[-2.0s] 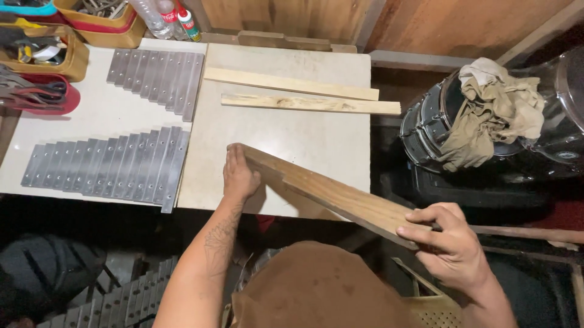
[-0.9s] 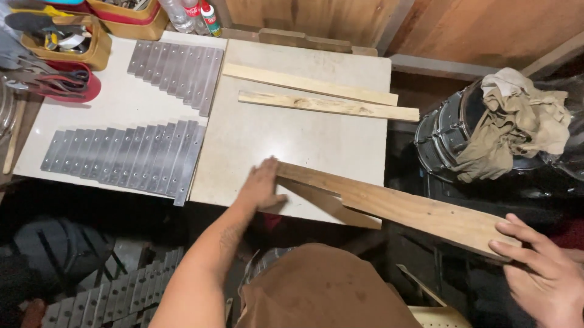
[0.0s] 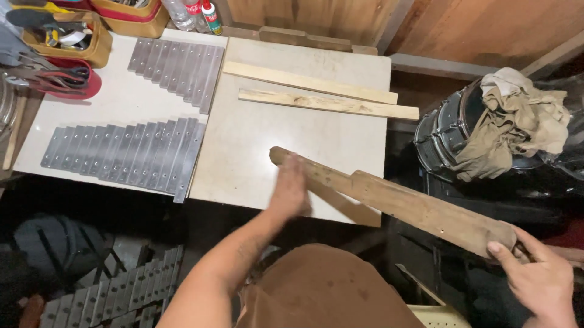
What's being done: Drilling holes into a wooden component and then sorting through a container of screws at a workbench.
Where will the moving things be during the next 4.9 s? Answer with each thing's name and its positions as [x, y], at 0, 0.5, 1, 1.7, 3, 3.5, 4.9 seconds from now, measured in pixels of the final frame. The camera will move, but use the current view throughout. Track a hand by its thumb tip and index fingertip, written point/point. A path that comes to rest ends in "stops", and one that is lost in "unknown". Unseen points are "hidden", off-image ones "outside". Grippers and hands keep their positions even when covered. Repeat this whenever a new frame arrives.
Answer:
left hand: [304, 194]/[301, 158] [305, 172]/[303, 153] [319, 162]/[319, 160] [335, 172]/[331, 169] [319, 174]/[313, 173] [310, 187]/[310, 186] [298, 181]/[295, 161]
right hand: [495, 243]/[508, 226] [489, 242]/[501, 228] [484, 240]/[495, 227] [467, 239]/[479, 227] [472, 244]/[479, 237] [470, 239]/[473, 231] [463, 240]/[465, 237]

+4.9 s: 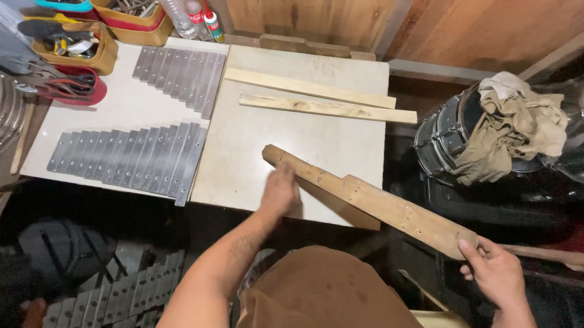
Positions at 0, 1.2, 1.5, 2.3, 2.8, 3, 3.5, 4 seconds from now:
notched brown wooden board: [367, 198] [365, 199] [364, 199] [345, 202] [320, 180] [313, 180] [240, 167] [309, 178]
left hand: [298, 183]/[295, 163] [277, 160]/[274, 160] [279, 158]/[277, 162] [275, 198]/[281, 182] [255, 196]/[261, 177] [274, 173]/[274, 160] [194, 153]/[198, 148] [167, 190]/[169, 180]
right hand: [463, 241]/[464, 238] [461, 245]/[466, 244] [459, 250]/[467, 242] [433, 211]/[436, 210] [388, 182]/[406, 167] [344, 181]/[347, 193] [242, 134]/[229, 118] [266, 200]/[284, 184]

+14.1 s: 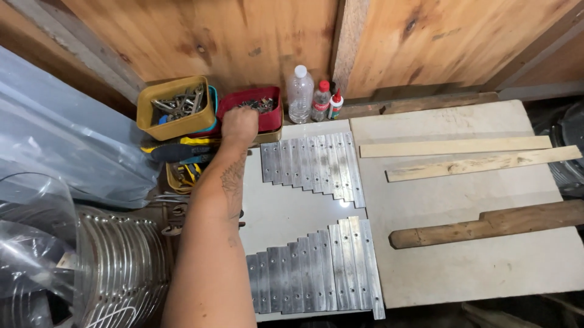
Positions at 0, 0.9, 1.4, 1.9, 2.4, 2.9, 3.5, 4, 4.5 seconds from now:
red container of screws: [253, 108] [360, 198] [494, 277] [470, 274] [506, 270] [570, 285] [565, 284] [574, 299] [573, 297]
left hand: [252, 118]/[252, 122] [342, 224]/[347, 218] [505, 327]/[493, 313] [436, 288]/[408, 268] [470, 294]/[442, 261] [528, 308]/[494, 273] [535, 305]/[497, 273] [579, 298]/[569, 262] outside

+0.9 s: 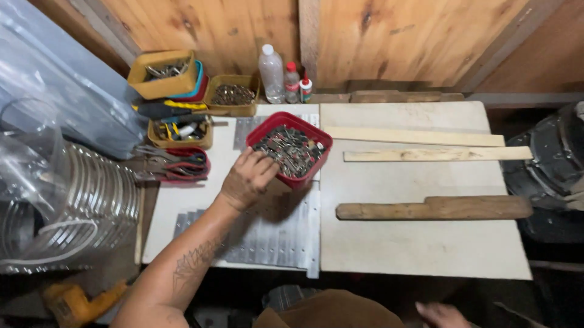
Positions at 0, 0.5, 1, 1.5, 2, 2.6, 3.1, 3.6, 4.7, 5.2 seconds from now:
red container of screws: [289, 149] [395, 228] [383, 232] [407, 225] [454, 239] [454, 239] [456, 251] [456, 249] [445, 249] [457, 239]
left hand: [271, 169]/[277, 165] [382, 259]/[378, 250] [350, 239]/[337, 228] [373, 243]/[361, 218] [416, 255]/[400, 230] [421, 252]/[403, 229] [460, 250]/[454, 217] [481, 299]/[468, 267] [454, 281]/[443, 242] [481, 310]/[476, 285]
right hand: [417, 306]/[425, 323] [438, 234]/[408, 239] [420, 269]/[400, 247] [451, 256]/[421, 240] [509, 261]/[463, 239] [509, 266]/[469, 243] [507, 278]/[466, 253] [506, 276]/[468, 252] [494, 279]/[455, 251] [506, 271]/[465, 245]

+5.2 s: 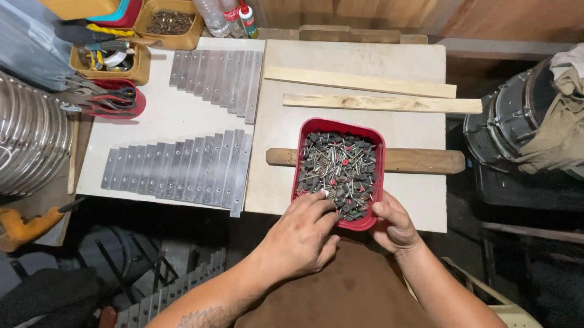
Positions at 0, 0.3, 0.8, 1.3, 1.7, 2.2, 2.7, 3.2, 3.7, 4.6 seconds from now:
red container of screws: [339, 174] [340, 175] [334, 185] [333, 189] [334, 187] [332, 191] [334, 188] [333, 188] [337, 191] [336, 186]
small dark screw: hidden hidden hidden hidden hidden hidden hidden hidden [307, 187] [330, 194]
left hand: [337, 238]/[337, 215] [336, 240]/[338, 218] [335, 191]/[334, 158] [338, 211]/[340, 184] [329, 227]/[335, 196] [328, 240]/[327, 219] [302, 194]/[307, 187] [324, 199]/[327, 188] [302, 192]/[301, 177] [325, 200]/[331, 189]
right hand: [372, 205]/[351, 181] [372, 206]/[351, 182] [371, 210]/[348, 185] [373, 204]/[351, 181] [377, 201]/[351, 179] [379, 202]/[346, 183] [377, 198]/[348, 176] [375, 202]/[351, 180] [359, 211]/[350, 191] [333, 198]/[327, 195]

